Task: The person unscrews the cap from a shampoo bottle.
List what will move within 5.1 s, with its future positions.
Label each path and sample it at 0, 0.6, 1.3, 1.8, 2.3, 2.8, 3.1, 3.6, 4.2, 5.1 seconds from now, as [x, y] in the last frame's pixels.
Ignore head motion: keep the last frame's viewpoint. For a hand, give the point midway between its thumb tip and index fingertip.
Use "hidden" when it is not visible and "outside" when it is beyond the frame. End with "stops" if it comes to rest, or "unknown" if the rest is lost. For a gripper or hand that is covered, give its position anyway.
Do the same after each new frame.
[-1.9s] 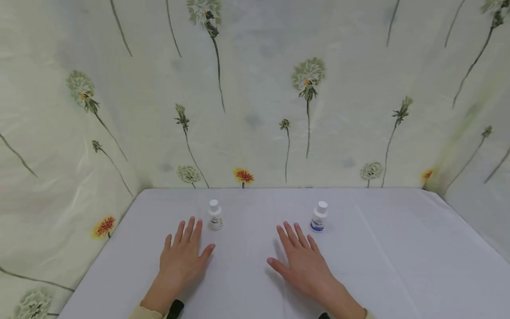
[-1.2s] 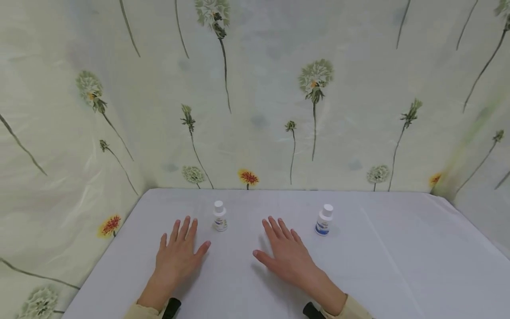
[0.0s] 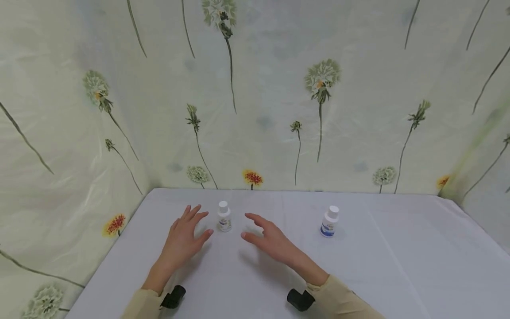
small white shampoo bottle with pale label: [224, 222] [224, 222] [224, 222] [224, 222] [224, 222] [225, 219] [225, 219] [227, 222] [233, 223] [245, 224]
small white screw cap: [223, 206] [223, 206] [223, 206] [223, 206] [223, 206] [224, 205] [224, 206] [226, 207] [232, 208] [244, 211]
left hand: [221, 220] [222, 218] [226, 211] [231, 208] [232, 205] [235, 203] [235, 204] [237, 205] [243, 206] [255, 209]
right hand: [254, 221] [249, 219] [246, 215] [243, 215] [240, 214] [236, 214] [234, 216] [236, 218] [241, 218] [253, 222]

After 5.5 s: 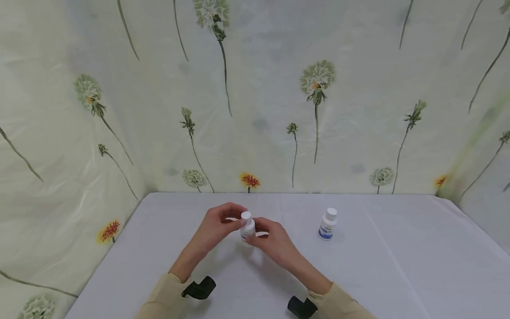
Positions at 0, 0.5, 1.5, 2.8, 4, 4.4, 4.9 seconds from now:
small white shampoo bottle with pale label: [248, 229] [256, 234] [270, 244] [281, 254] [285, 255] [290, 256] [290, 257]
small white screw cap: [246, 216] [254, 220] [268, 228] [277, 239] [278, 242] [278, 244] [275, 247]
left hand: [258, 214] [264, 218] [278, 225] [289, 235] [291, 239] [292, 240] [288, 244]
right hand: [255, 227] [262, 230] [276, 239] [286, 248] [290, 252] [295, 254] [294, 253]

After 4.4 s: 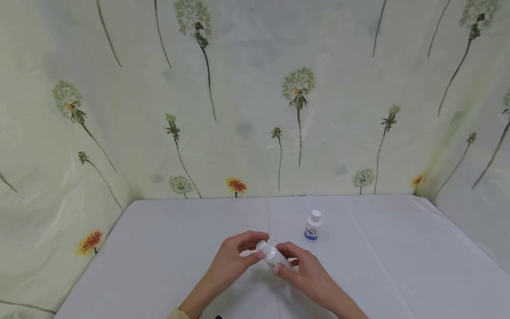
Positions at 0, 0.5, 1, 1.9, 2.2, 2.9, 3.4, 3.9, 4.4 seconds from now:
left hand: [277, 242] [273, 246] [273, 246] [273, 250] [274, 247] [272, 250] stops

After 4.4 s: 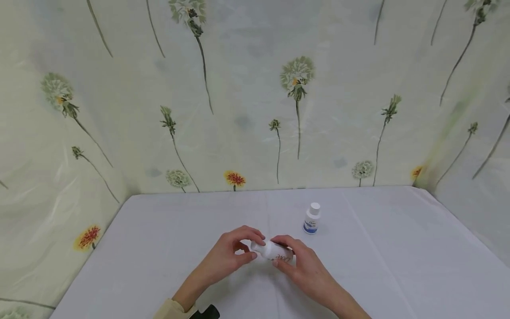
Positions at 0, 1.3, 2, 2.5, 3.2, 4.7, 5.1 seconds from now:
small white screw cap: [257, 246] [256, 246] [255, 245] [255, 246] [254, 246] [248, 241] [246, 240]
left hand: [270, 246] [269, 246] [270, 243] [270, 244] [270, 244] [263, 239] [259, 239]

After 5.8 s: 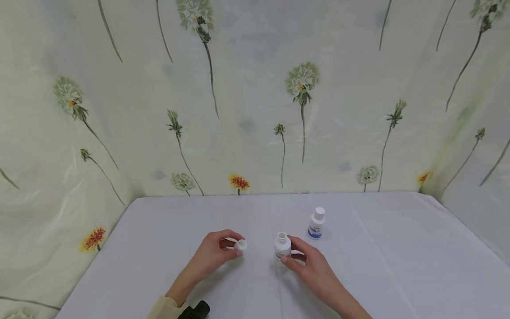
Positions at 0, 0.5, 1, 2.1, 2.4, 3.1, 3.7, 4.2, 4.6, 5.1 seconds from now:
small white shampoo bottle with pale label: [282, 247] [281, 249] [277, 249] [261, 234] [254, 231] [243, 226] [238, 223] [233, 221] stops
small white screw cap: [241, 245] [237, 244] [229, 241] [217, 230] [214, 229] [209, 226] stops
left hand: [254, 244] [250, 242] [242, 241] [230, 229] [228, 228] [222, 225] stops
right hand: [288, 243] [287, 246] [283, 246] [267, 231] [262, 229] [252, 223] [246, 219] stops

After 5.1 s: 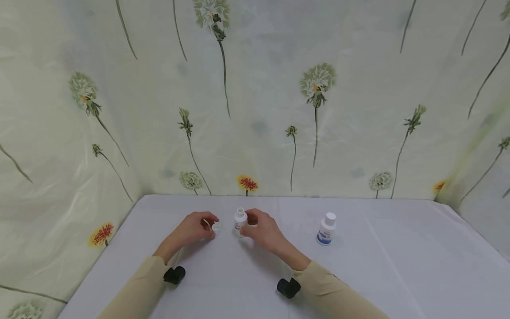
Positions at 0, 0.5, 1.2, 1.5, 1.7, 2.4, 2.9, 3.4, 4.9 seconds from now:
left hand: [228, 227] [220, 226] [230, 230] [243, 237] [248, 237] [266, 242] [276, 241] [285, 242] [308, 232]
right hand: [252, 220] [256, 223] [267, 228] [272, 231] [276, 234] [291, 242] [300, 245] [316, 245] [344, 238]

